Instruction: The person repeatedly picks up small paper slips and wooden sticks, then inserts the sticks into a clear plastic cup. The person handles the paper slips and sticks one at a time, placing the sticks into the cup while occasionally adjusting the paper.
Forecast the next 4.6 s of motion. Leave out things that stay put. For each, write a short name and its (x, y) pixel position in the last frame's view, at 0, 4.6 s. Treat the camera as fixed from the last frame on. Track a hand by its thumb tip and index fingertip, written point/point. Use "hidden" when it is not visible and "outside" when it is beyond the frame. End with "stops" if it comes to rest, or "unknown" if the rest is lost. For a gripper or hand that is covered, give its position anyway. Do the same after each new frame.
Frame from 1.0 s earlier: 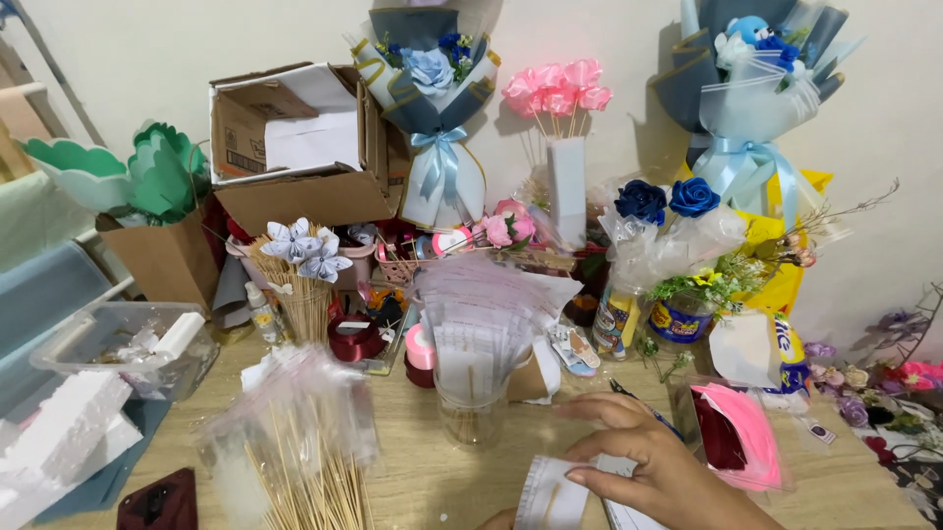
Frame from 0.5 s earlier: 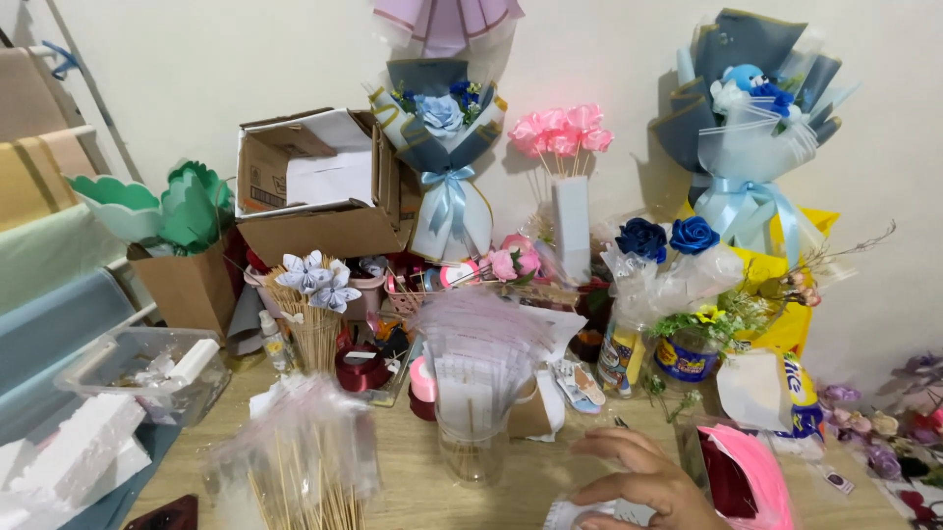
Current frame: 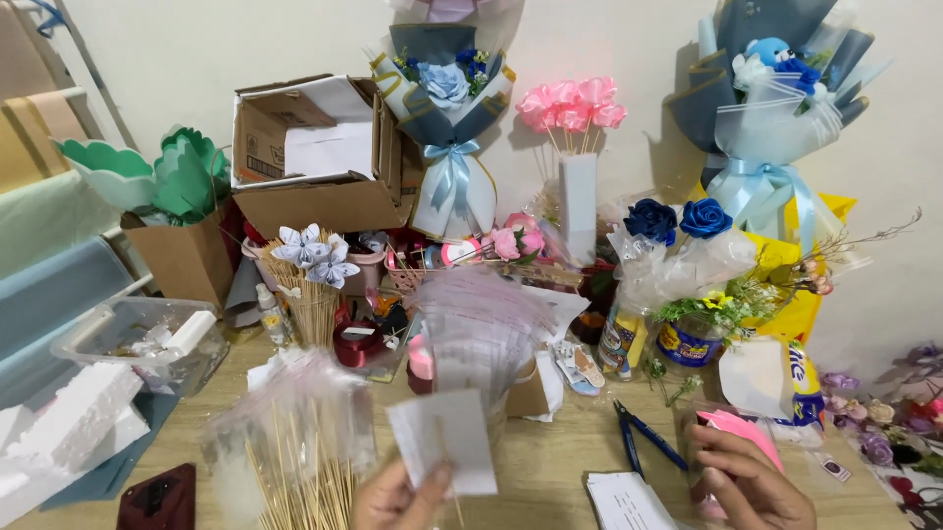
paper slip in clear sleeve on a stick: (442, 442) (463, 373)
left hand: (449, 474)/(443, 435) (294, 454)/(296, 450)

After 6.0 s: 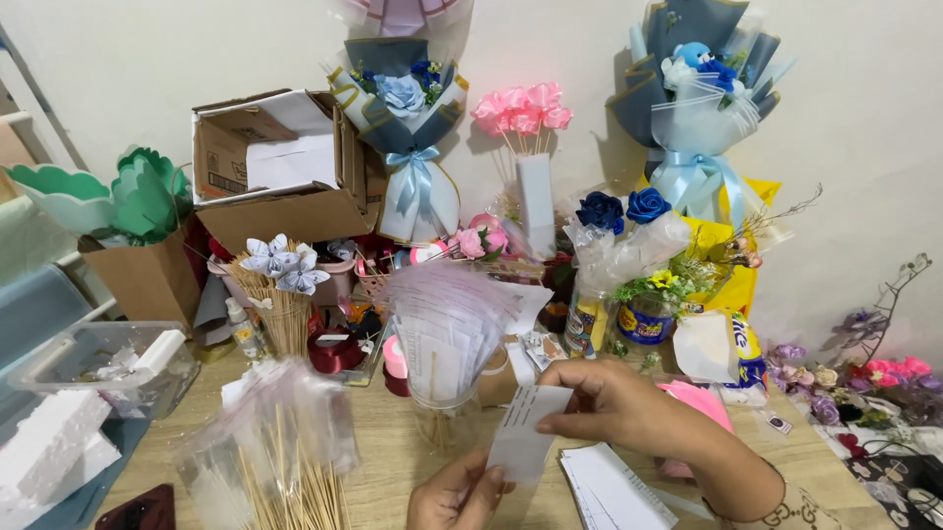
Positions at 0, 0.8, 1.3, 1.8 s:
white printed paper slip: (528, 431) (515, 482) (517, 495) (406, 392)
wooden stick with clear plastic sleeve: (498, 483) (512, 503) (516, 507) (414, 423)
left hand: (498, 470)/(502, 445) (505, 484)/(507, 461) (515, 519)/(506, 462) (424, 438)/(417, 403)
right hand: (540, 426)/(542, 418) (528, 453)/(518, 440) (527, 471)/(521, 472) (637, 432)/(620, 413)

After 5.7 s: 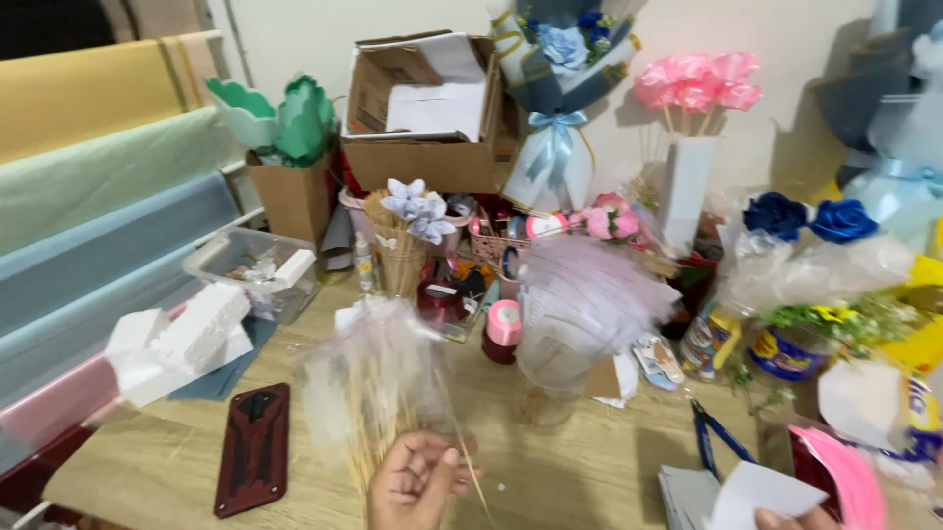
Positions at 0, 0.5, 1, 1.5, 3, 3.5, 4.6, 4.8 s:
white printed paper slip: (763, 498) (631, 518) outside (734, 450) (673, 474) (668, 477) outside outside
wooden stick with clear plastic sleeve: (460, 442) (600, 482) (604, 475) (627, 513) (640, 520) (648, 527) outside outside
left hand: (454, 453)/(450, 451) (596, 510)/(599, 495) (597, 464)/(601, 442) (628, 490)/(628, 464) (643, 506)/(650, 488) (649, 512)/(657, 499) (653, 513)/(662, 492) (657, 518)/(665, 497)
right hand: (755, 513)/(757, 503) (657, 522)/(654, 527) outside (746, 469)/(744, 461) (699, 474)/(712, 477) (712, 454)/(700, 421) (686, 516)/(668, 494) (681, 513)/(668, 488)

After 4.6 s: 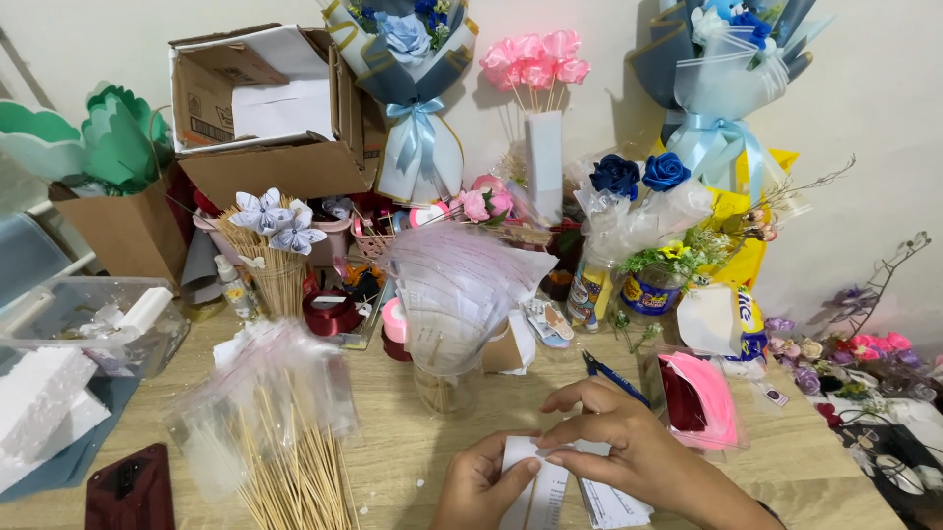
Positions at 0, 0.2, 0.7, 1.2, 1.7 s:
white printed paper slip: (533, 484) (536, 484) (539, 490) (456, 386) (365, 271)
wooden stick with clear plastic sleeve: (530, 503) (533, 504) (536, 503) (464, 403) (386, 294)
right hand: (553, 455)/(538, 441) (550, 454)/(538, 436) (552, 464)/(536, 458) (584, 432)/(564, 416) (678, 453)/(664, 438)

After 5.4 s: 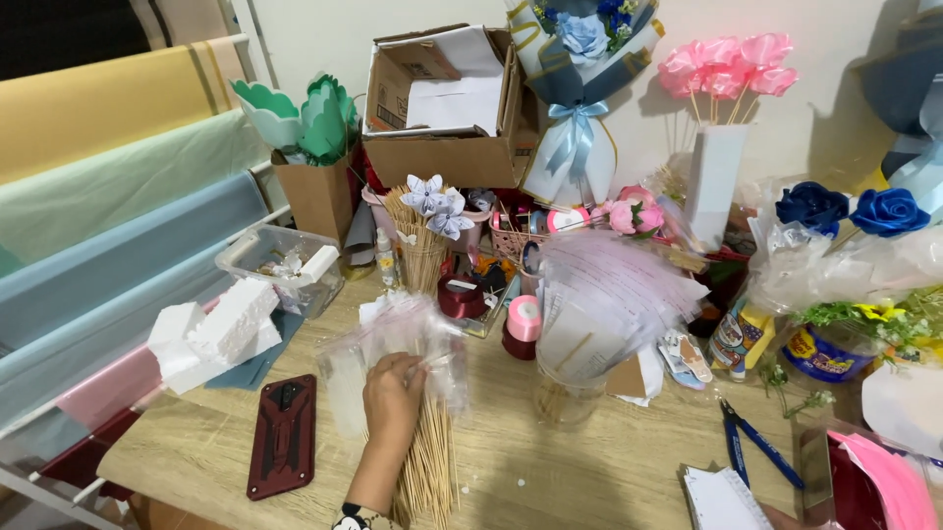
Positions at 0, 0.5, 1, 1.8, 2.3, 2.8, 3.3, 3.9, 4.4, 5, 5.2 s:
white printed paper slip: hidden hidden (753, 479) (721, 431) (722, 436) (712, 462) (774, 433) (790, 434) (761, 445) (760, 452) (748, 454)
wooden stick with clear plastic sleeve: (427, 380) (419, 362) (487, 407) (638, 491) (646, 502) (644, 506) (645, 512) (657, 503) (657, 515) stops
left hand: (423, 370)/(420, 361) (419, 339)/(394, 314) (475, 377)/(472, 359) (638, 467)/(641, 462) (648, 481)/(652, 478) (651, 487)/(654, 483) (653, 493)/(656, 496) (669, 475)/(672, 481) (673, 472)/(677, 479) (675, 491)/(680, 496) (679, 493)/(682, 502)

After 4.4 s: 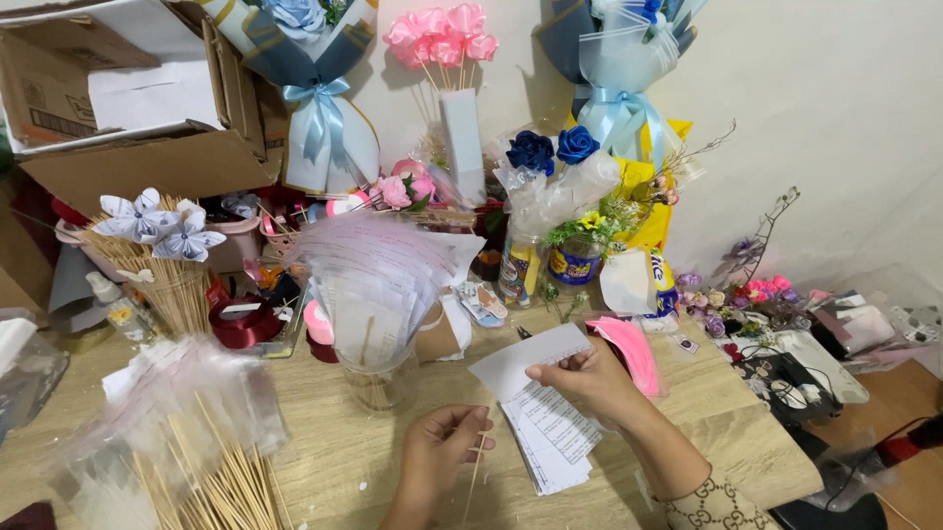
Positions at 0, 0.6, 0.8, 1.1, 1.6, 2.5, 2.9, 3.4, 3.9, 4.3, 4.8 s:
white printed paper slip: (529, 361) (528, 367) (522, 372) (516, 379) (510, 378) (518, 373) (519, 381) (517, 386) (517, 388) (515, 386) (495, 383)
wooden stick with clear plastic sleeve: (479, 453) (480, 457) (479, 457) (484, 460) (485, 459) (486, 461) (488, 477) (489, 476) (495, 475) (494, 473) (443, 475)
left hand: (482, 411)/(488, 415) (485, 427)/(492, 429) (488, 427)/(493, 433) (488, 431)/(493, 443) (484, 425)/(493, 433) (501, 459)/(497, 437) (495, 458)/(498, 441) (498, 452)/(501, 447) (506, 448)/(506, 433) (504, 444)/(505, 431) (446, 458)/(440, 437)
right hand: (529, 374)/(529, 359) (536, 387)/(533, 369) (530, 392)/(538, 383) (523, 383)/(514, 354) (523, 362)/(510, 336) (528, 357)/(522, 336) (529, 370)/(523, 343) (527, 375)/(522, 356) (527, 374)/(519, 352) (525, 372)/(513, 344) (504, 371)/(493, 335)

